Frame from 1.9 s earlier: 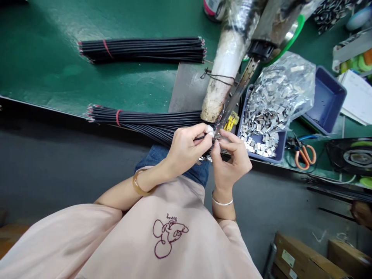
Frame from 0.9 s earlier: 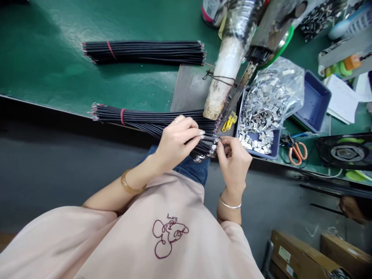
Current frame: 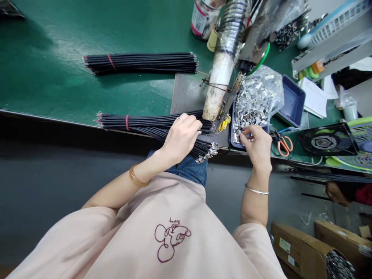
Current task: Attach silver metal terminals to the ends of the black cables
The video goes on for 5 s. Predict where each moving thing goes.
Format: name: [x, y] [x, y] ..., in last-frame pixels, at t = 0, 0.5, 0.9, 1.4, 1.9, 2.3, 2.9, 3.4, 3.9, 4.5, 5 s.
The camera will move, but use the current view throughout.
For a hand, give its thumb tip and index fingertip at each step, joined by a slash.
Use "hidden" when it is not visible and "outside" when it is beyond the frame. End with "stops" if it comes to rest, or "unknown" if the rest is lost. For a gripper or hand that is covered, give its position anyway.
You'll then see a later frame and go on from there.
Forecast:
red-banded bundle of black cables: [157, 127] [156, 126] [158, 126] [159, 126] [158, 126] [158, 126] [158, 126] [158, 127] [165, 126] stops
silver metal terminal: hidden [255, 130] [222, 138] [228, 140] [222, 141] [217, 142] [223, 139] [218, 142] [218, 137] [217, 139] [217, 133]
thin solder wire: [241, 132] [254, 132] [222, 143] [227, 146] [224, 145] [220, 146] [224, 146] [222, 145] [221, 144] [217, 143] [218, 137]
left hand: [199, 129]/[199, 133] [208, 143]/[210, 147] [212, 142]/[211, 147] [213, 146]/[211, 151] [211, 148]/[209, 152] [212, 145]/[209, 148] [212, 144]/[211, 147] [213, 145]/[213, 148] [214, 141]/[211, 145] [214, 140]/[212, 144] [215, 135]/[212, 140]
right hand: [243, 134]/[244, 137] [256, 131]/[256, 136] [225, 143]/[225, 143] [231, 143]/[232, 145] [228, 144]/[229, 145] [222, 147]/[223, 147] [226, 147]/[227, 147] [225, 145]/[225, 146] [223, 147]/[224, 146] [217, 148]/[217, 150] [219, 141]/[219, 142]

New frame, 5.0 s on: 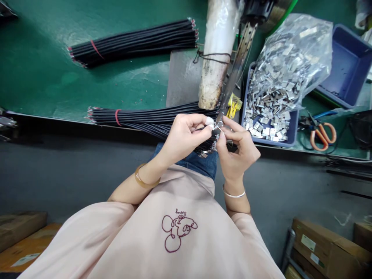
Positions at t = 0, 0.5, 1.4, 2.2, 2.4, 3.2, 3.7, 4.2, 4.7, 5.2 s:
silver metal terminal: [219, 125] [218, 126] [219, 124] [219, 130] [219, 137] [218, 139] [218, 136] [217, 127] stops
thin solder wire: [220, 130] [220, 131] [218, 128] [221, 133] [223, 128] [219, 143] [236, 145] [221, 130] stops
left hand: [216, 128]/[213, 134] [214, 131]/[208, 136] [211, 128]/[209, 134] [212, 134]/[210, 140] [213, 140]/[208, 146] [206, 144]/[207, 148] [211, 140]/[206, 146] [212, 131]/[208, 138] stops
right hand: [221, 135]/[221, 137] [220, 135]/[220, 138] [219, 132]/[218, 135] [219, 138]/[221, 140] [221, 141]/[222, 141] [222, 143]/[225, 139] [253, 142]/[254, 138] [220, 135]/[221, 136] [220, 137]/[221, 142] [220, 137]/[220, 142]

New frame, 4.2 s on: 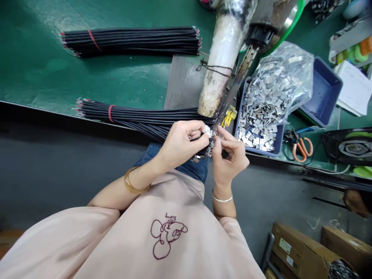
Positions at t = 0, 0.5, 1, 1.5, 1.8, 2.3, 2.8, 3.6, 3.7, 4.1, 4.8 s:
silver metal terminal: [214, 133] [215, 134] [215, 132] [212, 161] hidden hidden hidden hidden hidden hidden hidden
silver metal terminal: hidden hidden hidden hidden hidden hidden [217, 147] [220, 139] [213, 138] [212, 138] [213, 141]
thin solder wire: [217, 136] [216, 139] [217, 138] [243, 133] [254, 131] [258, 130] [220, 145] [226, 139] [218, 139] [213, 142] [221, 145]
left hand: [209, 137]/[204, 143] [210, 138]/[206, 144] [209, 136]/[205, 142] [203, 160]/[208, 164] [199, 136]/[200, 139] [202, 139]/[203, 143] [209, 150]/[207, 154] [208, 144]/[207, 146] [209, 144]/[207, 147] [207, 145]/[207, 148] [208, 144]/[204, 148]

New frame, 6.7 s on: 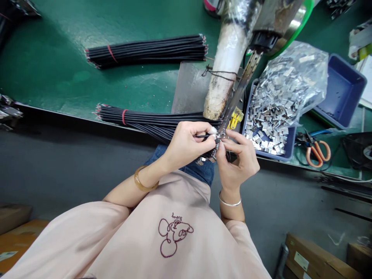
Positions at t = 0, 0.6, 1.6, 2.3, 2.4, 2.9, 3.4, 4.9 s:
silver metal terminal: [221, 135] [220, 150] [224, 141] [221, 146] [222, 146] [219, 140] [220, 133] hidden
thin solder wire: [221, 140] [225, 139] [234, 153] [222, 146] [229, 142] [222, 143] [220, 139] [264, 133]
left hand: [215, 139]/[215, 142] [217, 152]/[213, 155] [208, 151]/[217, 146] [212, 151]/[216, 153] [213, 151]/[214, 154] [212, 140]/[208, 148] [213, 136]/[209, 143] [206, 135]/[207, 139]
right hand: [221, 143]/[221, 145] [222, 152]/[224, 153] [235, 152]/[236, 149] [219, 148]/[219, 150] [229, 148]/[229, 150] [222, 148]/[221, 148] [221, 142]/[220, 144] [265, 134]/[268, 138]

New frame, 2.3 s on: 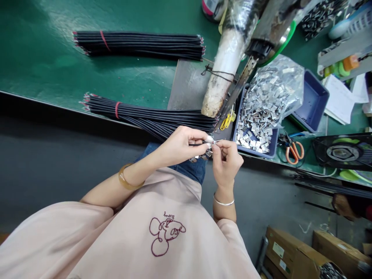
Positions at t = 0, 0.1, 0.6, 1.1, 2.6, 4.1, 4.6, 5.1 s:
silver metal terminal: [216, 143] [217, 143] [214, 137] [216, 131] hidden hidden hidden hidden
silver metal terminal: hidden hidden hidden hidden hidden [212, 138] [221, 136] [215, 137]
thin solder wire: [217, 143] [224, 140] [217, 140] [216, 136] [253, 133] [215, 141] [222, 143] [219, 144]
left hand: [208, 147]/[211, 150] [209, 147]/[210, 151] [209, 137]/[204, 145] [210, 133]/[206, 140] [202, 132]/[203, 136] [208, 142]/[209, 145] [209, 143]/[206, 147] [209, 139]/[203, 146]
right hand: [214, 145]/[214, 147] [224, 145]/[223, 147] [217, 145]/[217, 144] [216, 139]/[216, 140] [254, 134]/[256, 137] [215, 145]/[212, 143] [223, 146]/[221, 142] [218, 148]/[219, 147]

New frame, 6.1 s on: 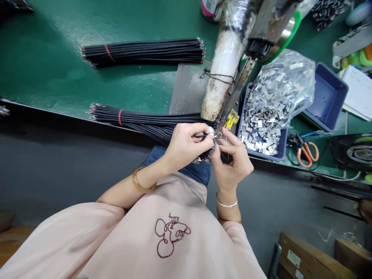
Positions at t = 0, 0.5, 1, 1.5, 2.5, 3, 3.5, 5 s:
silver metal terminal: [219, 135] [218, 135] [218, 135] [218, 139] [218, 141] [217, 142] [217, 137] [218, 140]
thin solder wire: [217, 141] [217, 140] [216, 139] [218, 142] [216, 146] [226, 150] [219, 141] [221, 145]
left hand: [210, 137]/[210, 143] [211, 138]/[212, 143] [211, 139]/[211, 145] [210, 141]/[212, 147] [203, 146]/[206, 151] [210, 145]/[207, 152] [211, 140]/[207, 148] [209, 144]/[206, 150]
right hand: [216, 145]/[216, 148] [216, 144]/[216, 145] [215, 143]/[216, 144] [217, 145]/[220, 146] [216, 150]/[219, 146] [236, 146]/[235, 146] [219, 146]/[218, 146] [221, 150]/[220, 153]

